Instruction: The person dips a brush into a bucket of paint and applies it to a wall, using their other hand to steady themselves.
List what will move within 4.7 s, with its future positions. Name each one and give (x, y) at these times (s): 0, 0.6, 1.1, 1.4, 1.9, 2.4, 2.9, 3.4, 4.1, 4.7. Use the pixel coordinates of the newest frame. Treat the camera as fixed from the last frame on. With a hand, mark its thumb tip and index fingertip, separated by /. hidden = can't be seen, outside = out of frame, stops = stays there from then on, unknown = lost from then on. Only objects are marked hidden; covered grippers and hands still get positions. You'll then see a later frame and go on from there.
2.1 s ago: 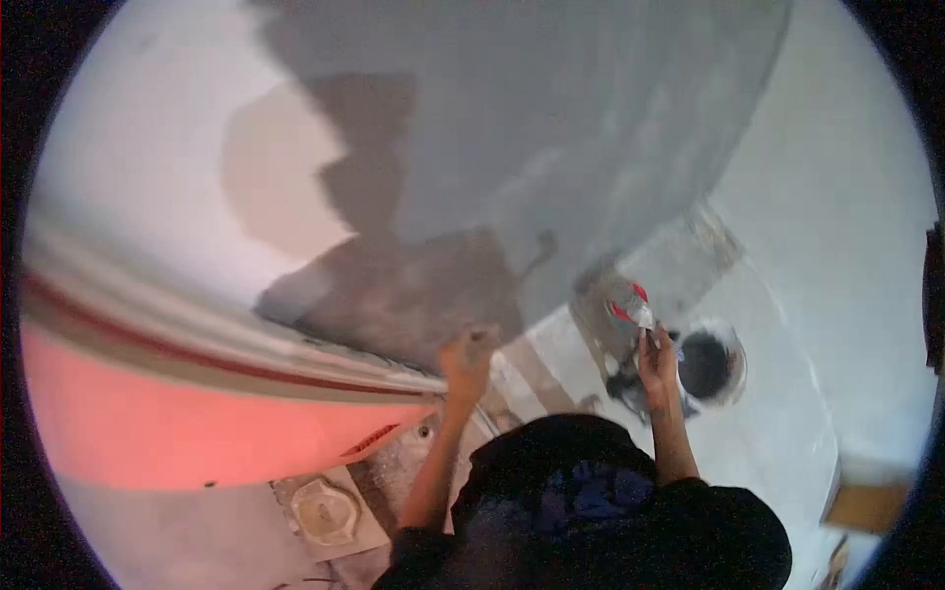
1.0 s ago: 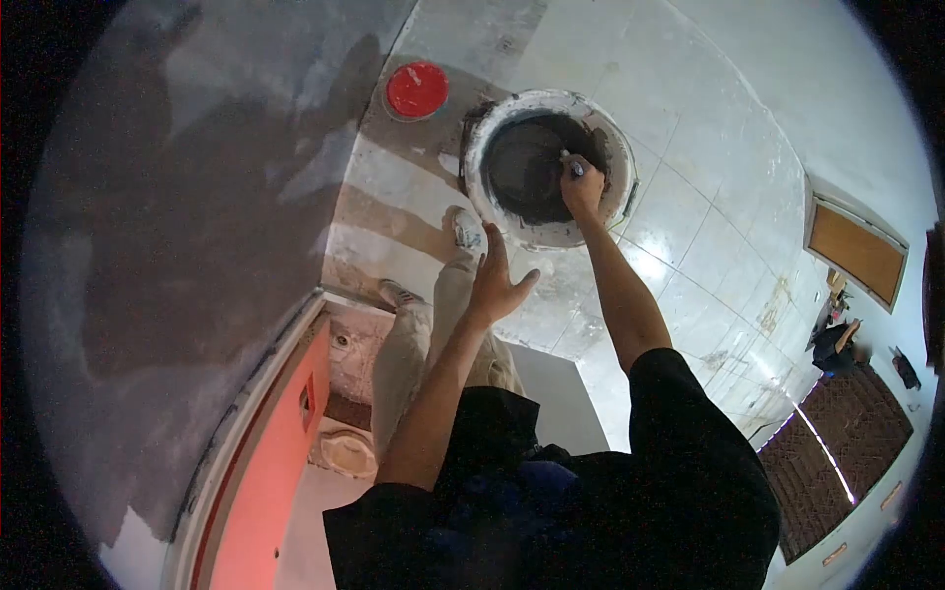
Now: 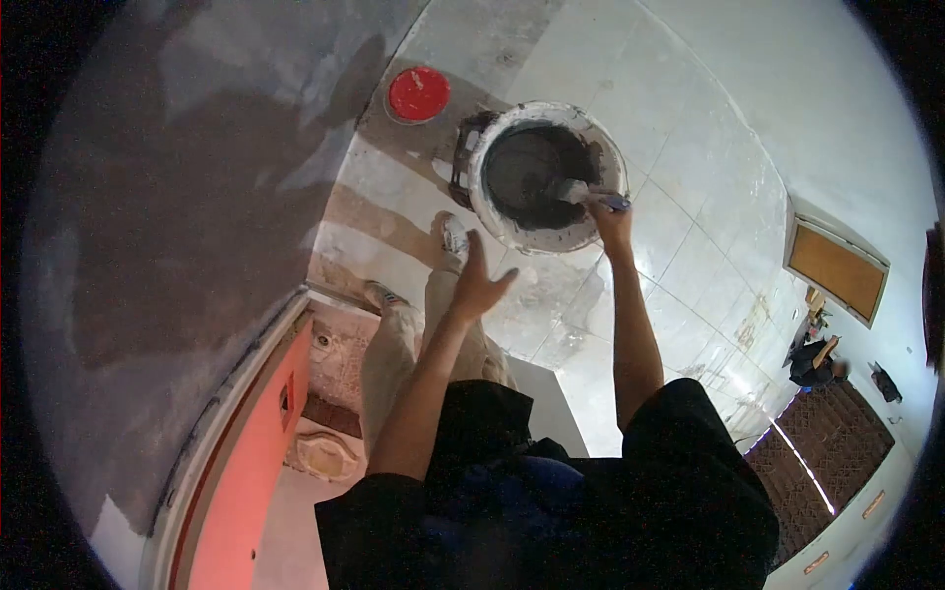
paintbrush with blue patterned handle: (588, 193) (569, 198) (588, 194) (634, 164) hidden hidden hidden hidden hidden hidden
left hand: (515, 270)/(474, 226) (369, 332)/(356, 316) (275, 426)/(256, 415) (169, 551)/(148, 547) unknown
right hand: (586, 197)/(588, 194) (565, 200)/(569, 190) (586, 187)/(587, 183) (657, 186)/(646, 193) unknown

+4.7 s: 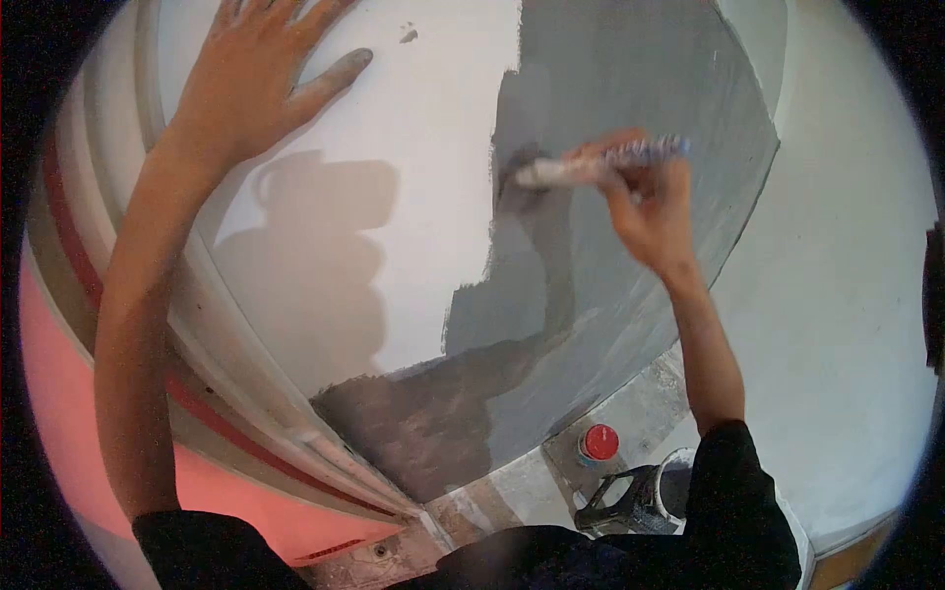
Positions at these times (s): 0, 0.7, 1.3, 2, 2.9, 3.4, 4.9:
paintbrush with blue patterned handle: (588, 168) (571, 178) (564, 246) (585, 160) (555, 276) (627, 167) (579, 221)
right hand: (593, 169)/(583, 159) (570, 180)/(561, 171) (579, 244)/(567, 232) (594, 160)/(580, 139) (573, 277)/(565, 254) (651, 181)/(647, 154) (592, 231)/(590, 213)

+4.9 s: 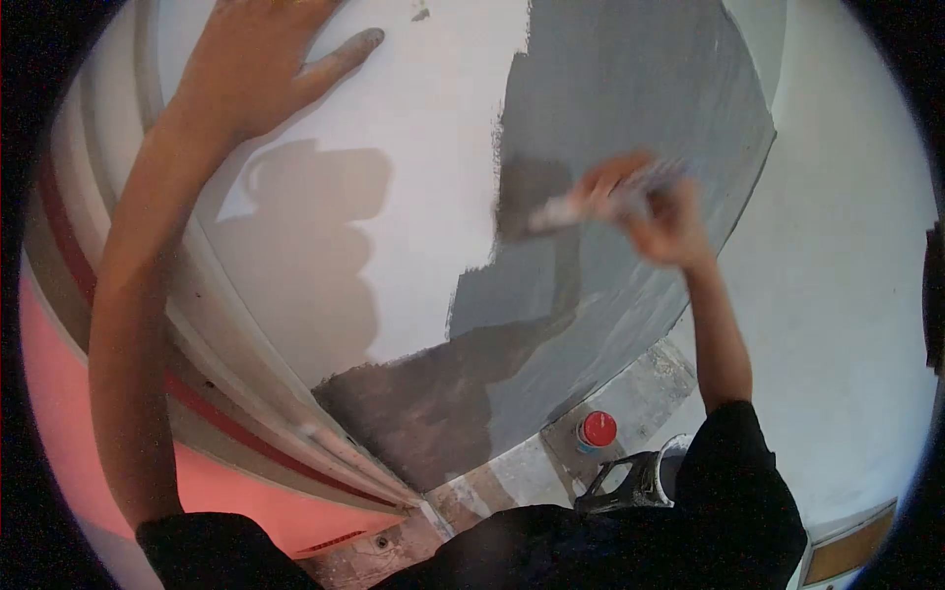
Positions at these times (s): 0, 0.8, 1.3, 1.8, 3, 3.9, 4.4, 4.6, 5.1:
paintbrush with blue patterned handle: (591, 204) (554, 235) (666, 20) outside (559, 209) (727, 270) (692, 501) (701, 485) (678, 478)
right hand: (604, 213)/(602, 195) (563, 243)/(555, 227) (677, 20)/(687, 2) outside (568, 208)/(562, 195) (729, 275)/(745, 264) (698, 502)/(693, 501) (699, 484)/(698, 484) (678, 485)/(675, 473)

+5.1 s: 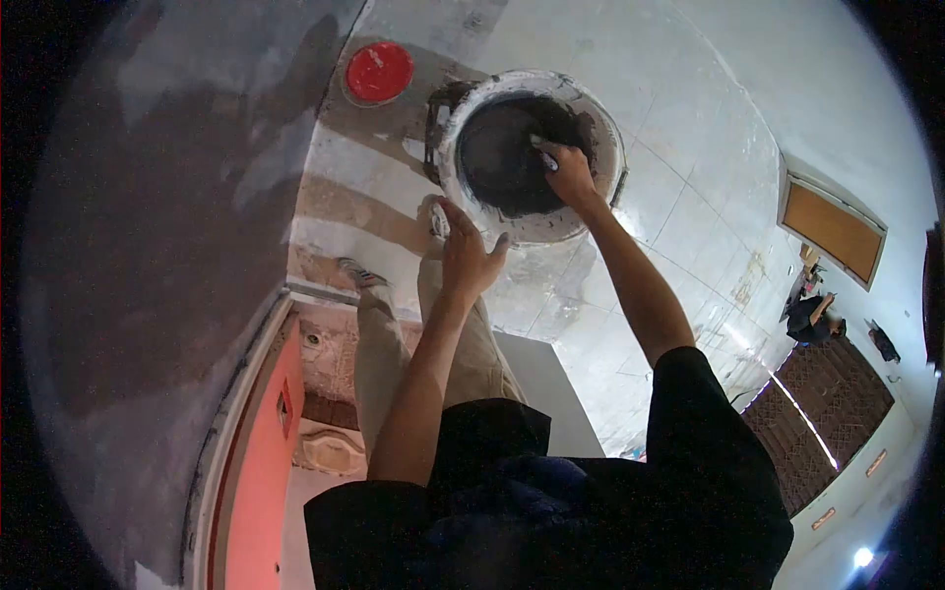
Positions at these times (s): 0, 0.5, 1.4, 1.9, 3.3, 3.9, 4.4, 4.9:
paintbrush with blue patterned handle: (543, 153) (552, 164) (586, 187) (563, 204) hidden hidden hidden hidden
left hand: (508, 234)/(443, 198) (507, 237)/(440, 197) (470, 264)/(430, 232) (368, 355)/(341, 339) unknown
right hand: (548, 169)/(533, 143) (550, 175)/(545, 153) (600, 193)/(592, 182) (551, 216)/(555, 196) unknown

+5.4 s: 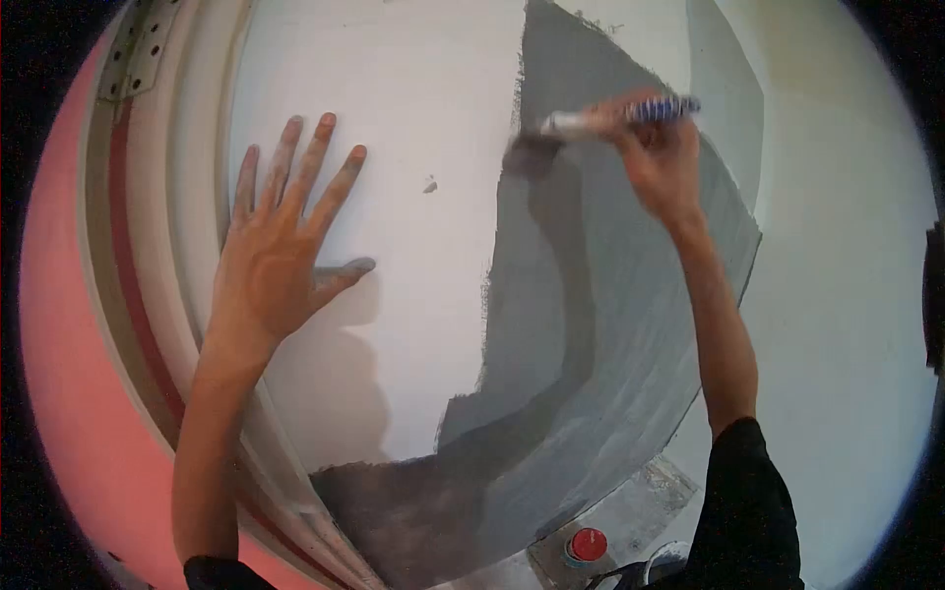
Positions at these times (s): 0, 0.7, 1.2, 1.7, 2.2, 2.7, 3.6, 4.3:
paintbrush with blue patterned handle: (598, 122) (601, 46) (619, 7) (618, 65) (631, 87) (618, 2) (594, 104) (576, 178)
right hand: (600, 124)/(600, 113) (603, 45)/(602, 37) (619, 7)/outside (610, 80)/(615, 60) (639, 81)/(638, 67) outside (585, 122)/(583, 97) (570, 193)/(559, 179)

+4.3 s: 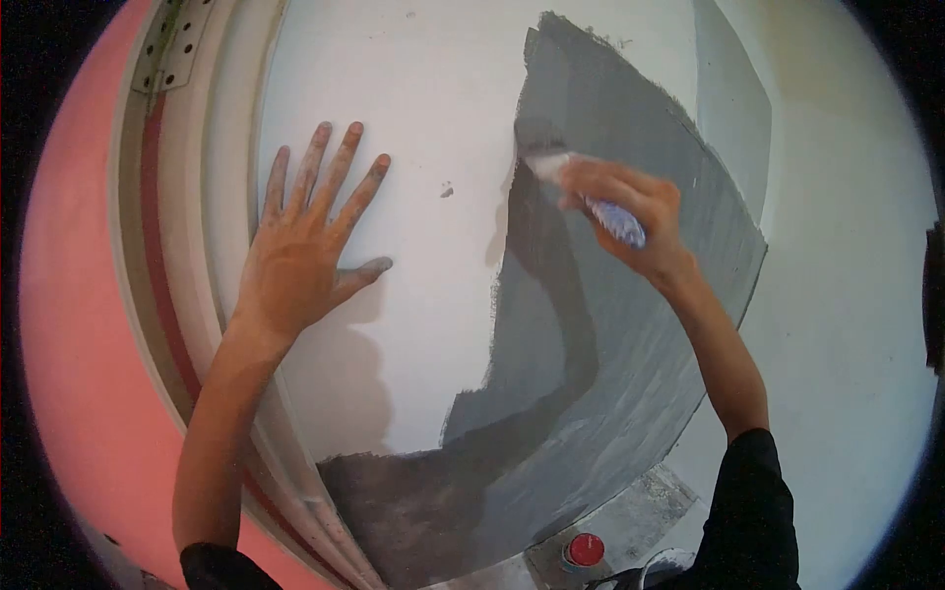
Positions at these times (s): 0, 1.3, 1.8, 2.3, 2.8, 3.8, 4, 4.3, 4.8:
paintbrush with blue patterned handle: (582, 187) (572, 189) (590, 122) (629, 199) (636, 52) (602, 121) (613, 18) (626, 12) (643, 4)
right hand: (576, 201)/(566, 187) (576, 216)/(562, 199) (589, 141)/(583, 124) (628, 206)/(622, 192) (641, 52)/(635, 43) (616, 117)/(610, 106) (620, 18)/(616, 9) (637, 8)/outside (649, 4)/outside

